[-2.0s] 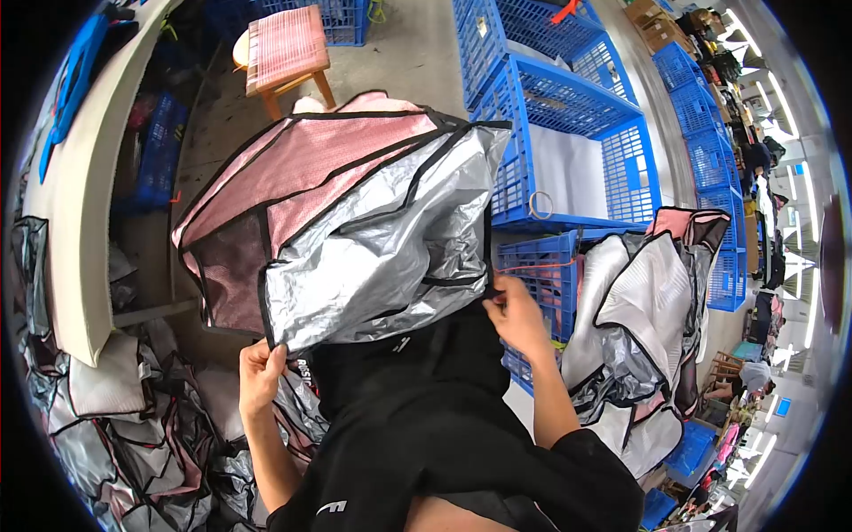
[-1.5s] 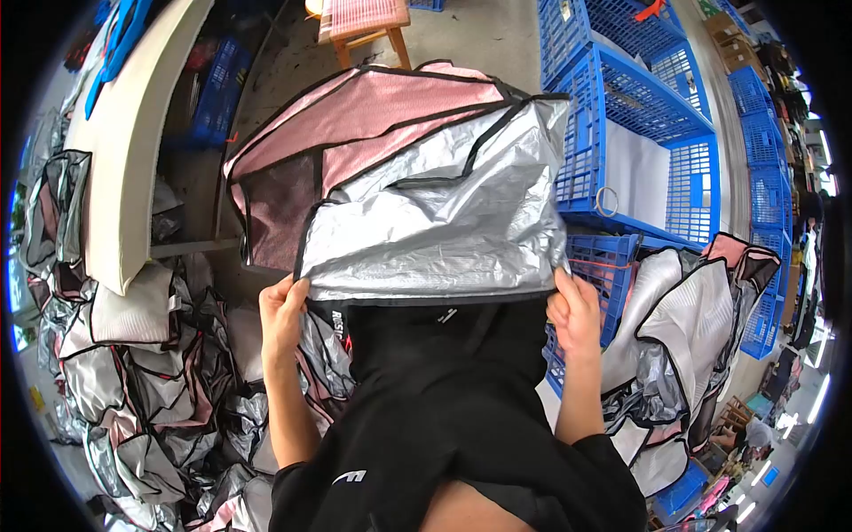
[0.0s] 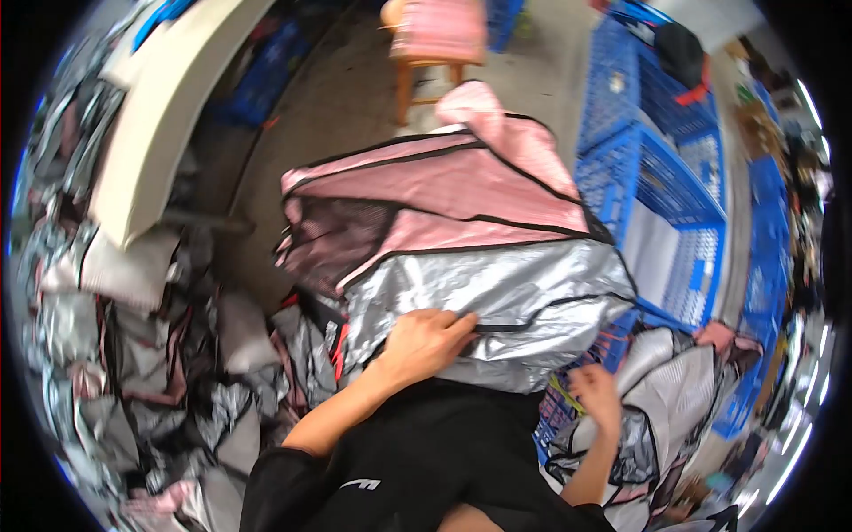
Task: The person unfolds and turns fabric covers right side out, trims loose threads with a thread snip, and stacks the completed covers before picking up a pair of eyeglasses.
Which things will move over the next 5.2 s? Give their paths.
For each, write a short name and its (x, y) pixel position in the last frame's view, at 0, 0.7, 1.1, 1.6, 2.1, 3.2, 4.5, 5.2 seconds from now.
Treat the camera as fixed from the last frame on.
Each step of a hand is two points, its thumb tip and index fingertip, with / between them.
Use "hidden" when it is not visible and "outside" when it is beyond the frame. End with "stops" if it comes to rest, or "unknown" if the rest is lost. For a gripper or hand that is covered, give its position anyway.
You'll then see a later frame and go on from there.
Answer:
pink and silver fabric cover: (453, 246) (433, 236) (466, 230) (505, 226) (513, 219) (440, 244) (511, 270) (464, 260)
left hand: (472, 340)/(471, 320) (472, 344)/(471, 323) (463, 351)/(464, 329) (423, 225)/(424, 175) (414, 219)/(431, 194) (438, 309)/(448, 295) (485, 330)/(498, 320) (493, 359)/(498, 346)
right hand: (573, 373)/(574, 378) (599, 192)/(609, 203) (599, 213)/(597, 230) (572, 285)/(583, 284) (563, 309)/(580, 306) (593, 303)/(584, 272) (520, 410)/(517, 402) (597, 375)/(604, 361)

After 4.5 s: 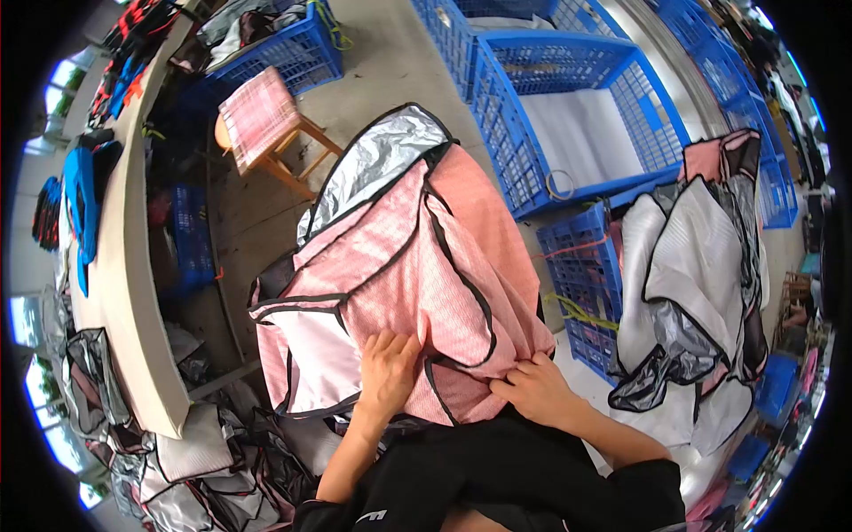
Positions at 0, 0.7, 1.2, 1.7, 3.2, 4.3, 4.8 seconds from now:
pink and silver fabric cover: (406, 286) (352, 313) (349, 323) (349, 317) (330, 273) (322, 288) (330, 285)
left hand: (415, 352)/(419, 338) (431, 374)/(429, 361) (443, 371)/(438, 360) (453, 367)/(445, 357) (296, 357)/(290, 357) (400, 374)/(399, 359) (410, 379)/(413, 368)
right hand: (509, 394)/(500, 388) (510, 350)/(514, 330) (360, 216)/(353, 195) (358, 224)/(365, 213) (422, 313)/(439, 303) (440, 315)/(432, 300) (394, 311)/(352, 225)

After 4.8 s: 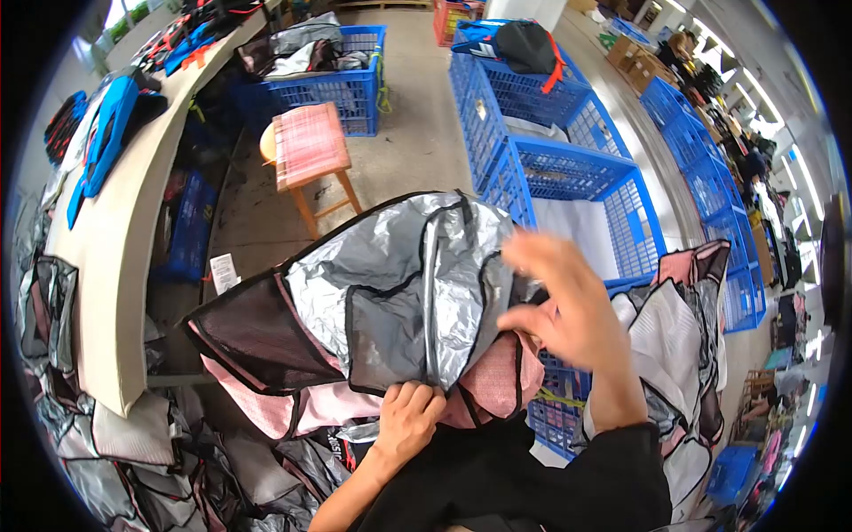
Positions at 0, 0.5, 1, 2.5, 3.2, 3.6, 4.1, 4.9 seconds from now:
pink and silver fabric cover: (379, 313) (396, 309) (397, 336) (396, 350) (415, 339) (449, 364) (492, 362) (393, 362)
small black thread snip: hidden hidden hidden hidden hidden hidden (591, 300) (497, 259)
left hand: (434, 408)/(441, 398) (408, 417)/(418, 399) (316, 362)/(313, 353) (326, 382)/(324, 383) (314, 377)/(312, 378) (451, 303)/(425, 266) (472, 294)/(447, 276) (488, 328)/(489, 294)
right hand: (497, 324)/(508, 255) (533, 356)/(523, 350) (536, 392)/(530, 389) (502, 309)/(498, 312) (491, 320)/(496, 327) (466, 390)/(477, 390) (598, 301)/(600, 302) (492, 273)/(490, 257)

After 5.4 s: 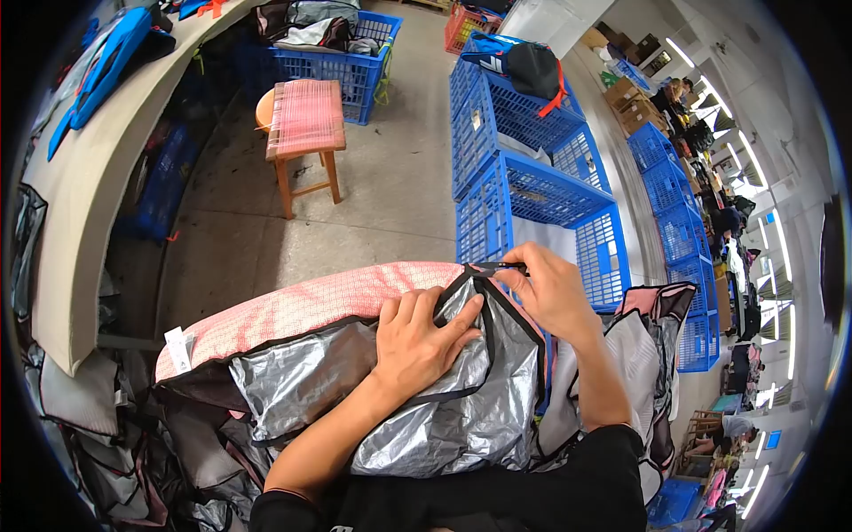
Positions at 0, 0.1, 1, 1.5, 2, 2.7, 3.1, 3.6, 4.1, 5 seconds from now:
pink and silver fabric cover: (366, 370) (367, 370) (363, 367) (367, 365) (388, 368) (368, 371) (368, 358) (375, 329) (554, 278) (392, 3)
small black thread snip: (498, 267) (501, 269) (505, 271) (547, 260) (550, 322) hidden hidden hidden hidden hidden
left hand: (475, 333)/(480, 297) (476, 334)/(482, 298) (475, 332)/(480, 298) (471, 330)/(478, 296) (476, 327)/(483, 297) (468, 323)/(474, 291) (372, 340)/(337, 287) (278, 383)/(252, 373) (418, 205)/(416, 189) (318, 308)/(309, 294)
right hand: (500, 276)/(512, 259) (502, 277)/(515, 262) (503, 277)/(519, 267) (552, 265)/(554, 264) (551, 322)/(552, 329) (525, 352)/(530, 315) (509, 365)/(515, 322) (531, 346)/(532, 320) (684, 367)/(700, 341) (406, 248)/(419, 227)

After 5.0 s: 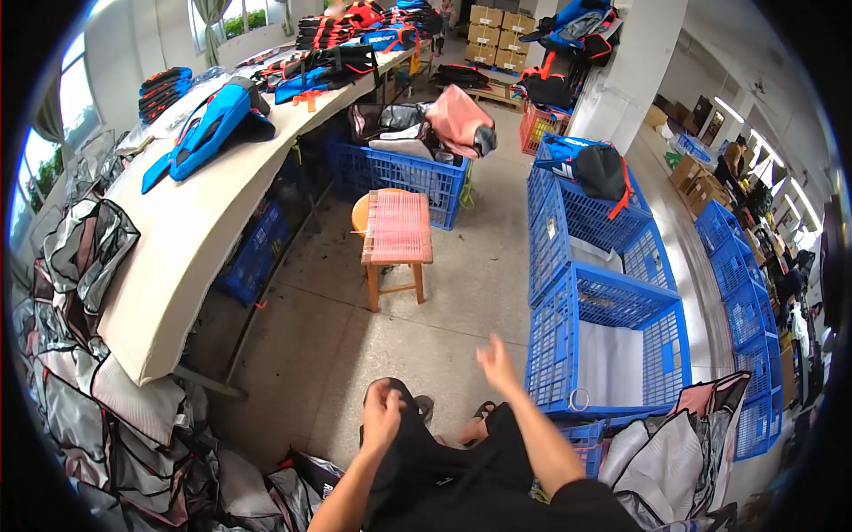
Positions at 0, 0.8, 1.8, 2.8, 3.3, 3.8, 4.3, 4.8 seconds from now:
left hand: (393, 393)/(388, 381) outside outside/(379, 509) unknown
right hand: (476, 352)/(490, 335) outside/(698, 515) (561, 424)/(561, 419) unknown

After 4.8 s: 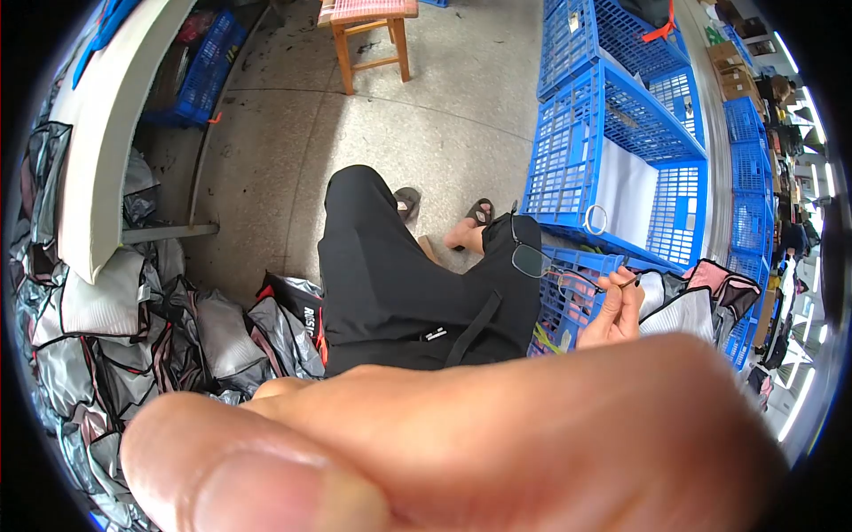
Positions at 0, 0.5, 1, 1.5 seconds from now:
right hand: (613, 287)/(611, 274) (610, 286)/(610, 274) (618, 285)/(614, 273) (663, 335)/(660, 331)

